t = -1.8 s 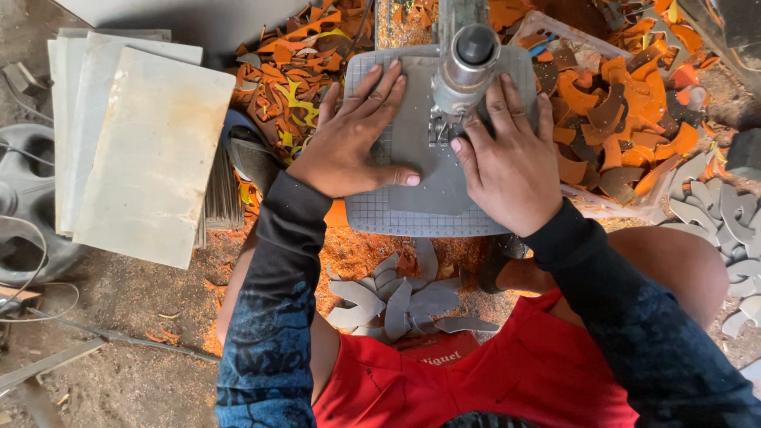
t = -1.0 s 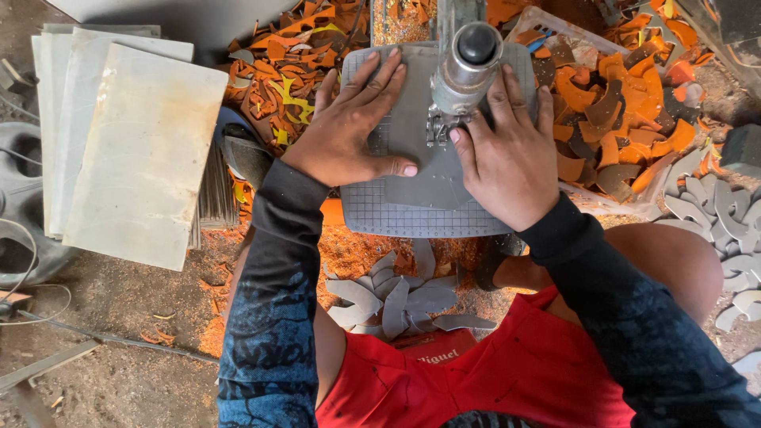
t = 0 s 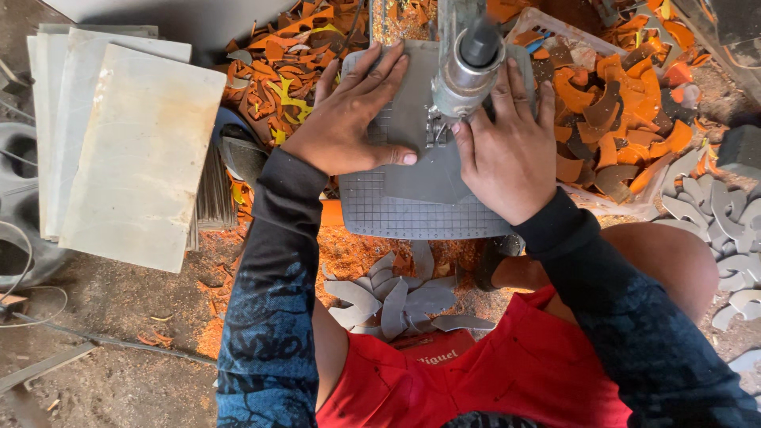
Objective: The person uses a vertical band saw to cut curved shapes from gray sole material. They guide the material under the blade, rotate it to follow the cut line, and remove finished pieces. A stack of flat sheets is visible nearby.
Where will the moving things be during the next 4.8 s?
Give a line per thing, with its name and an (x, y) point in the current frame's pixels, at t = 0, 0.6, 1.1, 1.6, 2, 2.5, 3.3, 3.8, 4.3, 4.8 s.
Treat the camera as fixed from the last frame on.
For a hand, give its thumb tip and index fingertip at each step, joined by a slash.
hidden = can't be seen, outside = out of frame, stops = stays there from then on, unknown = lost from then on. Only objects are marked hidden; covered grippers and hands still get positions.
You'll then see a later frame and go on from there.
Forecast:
left hand: (410, 167)/(401, 56) (431, 208)/(391, 122) (424, 200)/(396, 114) (417, 194)/(401, 109) (410, 191)/(406, 103) (406, 189)/(408, 100) (409, 183)/(407, 95) (409, 179)/(406, 93) (407, 175)/(408, 88) (408, 173)/(407, 83)
right hand: (462, 125)/(462, 90) (457, 126)/(466, 74) (468, 188)/(490, 106) (461, 188)/(493, 107) (457, 186)/(497, 110) (453, 187)/(496, 116) (453, 181)/(496, 108) (453, 176)/(495, 100) stops

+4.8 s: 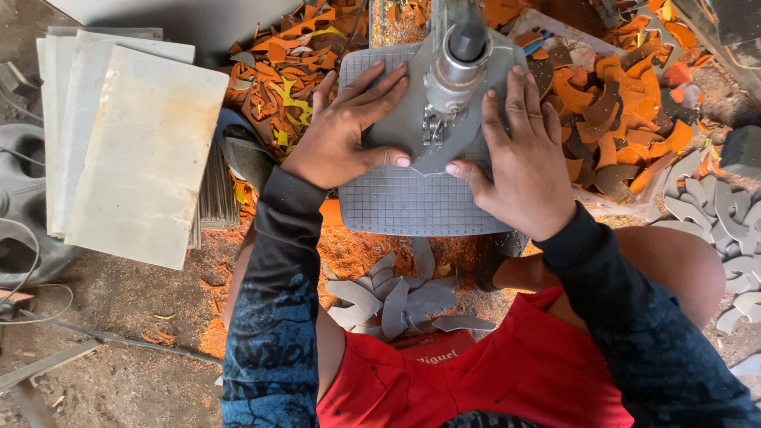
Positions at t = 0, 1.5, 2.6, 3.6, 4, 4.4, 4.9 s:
gray sole material sheet: (411, 109) (410, 100) (410, 93) (410, 86) (409, 82) (404, 76) (368, 77)
left hand: (408, 172)/(407, 84) (412, 159)/(411, 92) (412, 149)/(412, 80) (412, 143)/(413, 70) (413, 138)/(413, 67) (413, 134)/(419, 81) (384, 159)/(372, 110)
right hand: (454, 170)/(493, 95) (455, 157)/(493, 82) (456, 150)/(496, 75) (454, 142)/(493, 68) (455, 139)/(494, 65) (456, 136)/(493, 60) (479, 193)/(518, 111)

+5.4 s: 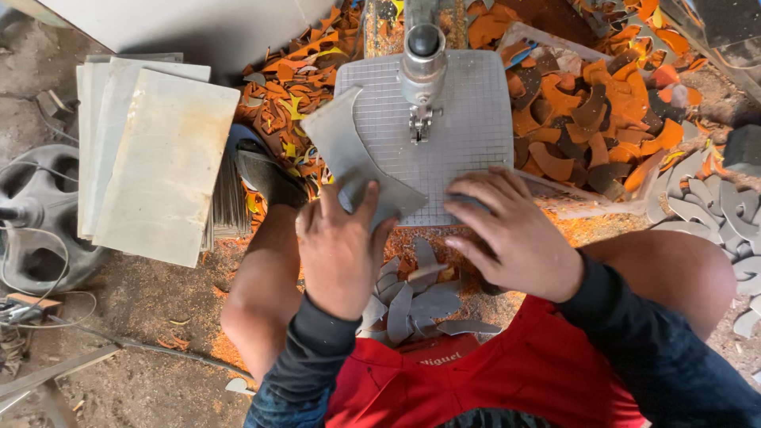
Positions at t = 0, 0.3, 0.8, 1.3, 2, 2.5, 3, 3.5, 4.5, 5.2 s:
gray sole material sheet: (354, 160) (379, 178) (385, 212) (413, 190) (412, 179) (415, 163) (412, 158) (408, 155) (403, 145) (400, 140)
left hand: (391, 222)/(371, 183) (419, 251)/(412, 209) (409, 259)/(371, 194) (403, 251)/(406, 186) (378, 210)/(378, 171) (384, 176)/(382, 141) (389, 171)/(387, 136) (384, 167)/(391, 133) (401, 170)/(395, 121) (404, 164)/(398, 114)
right hand: (451, 243)/(450, 208) (433, 255)/(426, 211) (441, 289)/(431, 258) (459, 197)/(468, 174) (466, 231)/(474, 174) (466, 227)/(477, 179) (467, 207)/(473, 181) (454, 211)/(457, 167) (432, 210)/(447, 168) (427, 209)/(443, 165)

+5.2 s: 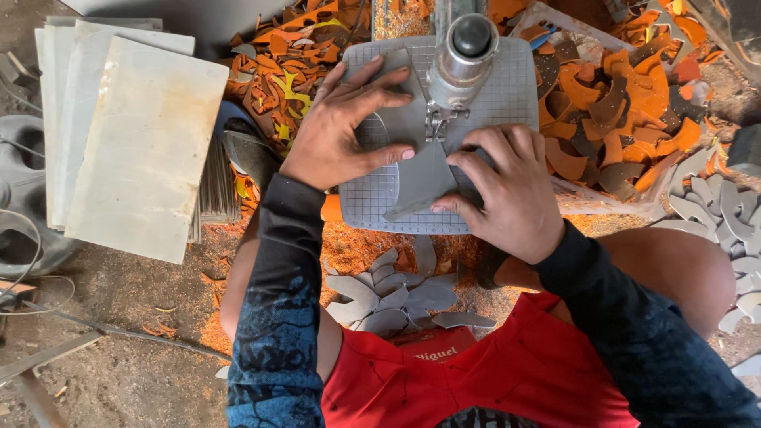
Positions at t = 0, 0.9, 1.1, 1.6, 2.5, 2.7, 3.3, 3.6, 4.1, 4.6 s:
gray sole material sheet: (409, 133) (408, 127) (409, 126) (409, 124) (408, 119) (408, 118) (409, 115) (409, 113) (409, 108) (410, 102)
left hand: (411, 159)/(407, 103) (410, 154)/(410, 99) (411, 154)/(411, 97) (411, 151)/(410, 95) (411, 144)/(408, 91) (411, 144)/(406, 90) (410, 140)/(406, 86) (411, 139)/(406, 85) (411, 131)/(409, 81) (412, 126)/(411, 74)
right hand: (435, 209)/(455, 163) (432, 207)/(455, 160) (431, 205)/(454, 161) (433, 203)/(455, 157) (437, 194)/(457, 145) (437, 193)/(461, 139) (436, 191)/(482, 169) (436, 189)/(482, 173) (436, 185)/(482, 173) (435, 180)/(481, 173)

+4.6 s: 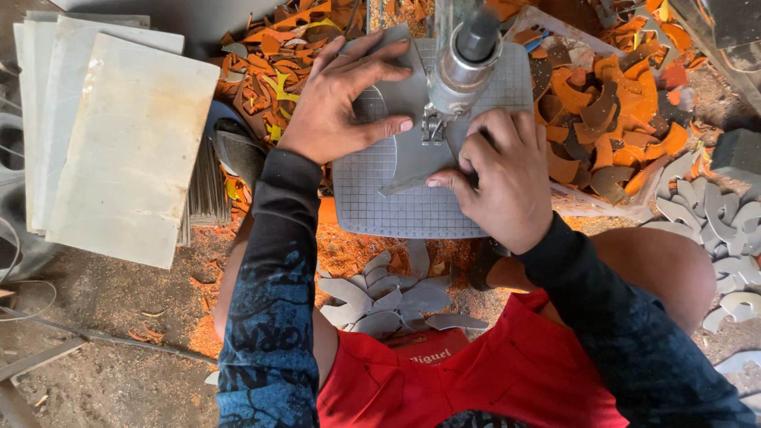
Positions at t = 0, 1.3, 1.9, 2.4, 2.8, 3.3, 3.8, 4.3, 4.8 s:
gray sole material sheet: (405, 105) (410, 93) (406, 90) (408, 87) (407, 86) (407, 83) (408, 79) (406, 75) (406, 72)
left hand: (408, 129)/(406, 77) (412, 116)/(411, 67) (411, 123)/(409, 59) (411, 121)/(403, 58) (411, 119)/(403, 54) (411, 114)/(403, 52) (413, 110)/(407, 49) (414, 105)/(410, 44) (413, 101)/(408, 42)
right hand: (430, 183)/(476, 177) (429, 174)/(474, 168) (429, 167)/(471, 157) (449, 160)/(485, 154) (448, 157)/(484, 150) (449, 155)/(484, 149) (447, 152)/(484, 147) (447, 149)/(482, 143) (447, 146)/(483, 139)

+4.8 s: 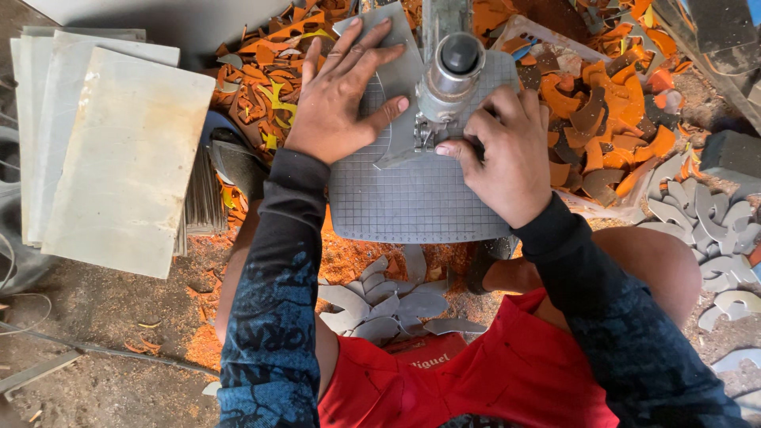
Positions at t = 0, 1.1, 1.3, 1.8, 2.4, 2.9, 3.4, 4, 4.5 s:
gray sole material sheet: (398, 81) (400, 83) (399, 87) (394, 84) (370, 107) (361, 134) (370, 159) (380, 184) (375, 176)
left hand: (406, 109)/(399, 52) (403, 115)/(399, 55) (402, 119)/(397, 63) (398, 112)/(386, 55) (374, 131)/(349, 92) (353, 154)/(324, 121) (363, 188)/(312, 153) (382, 231)/(330, 203) (388, 201)/(358, 150)
right hand: (440, 152)/(475, 145) (442, 154)/(479, 144) (443, 153)/(477, 145) (445, 144)/(477, 137) (452, 150)/(454, 129) (454, 156)/(444, 134) (431, 193)/(445, 144) (453, 170)/(459, 160) (448, 179)/(459, 167)

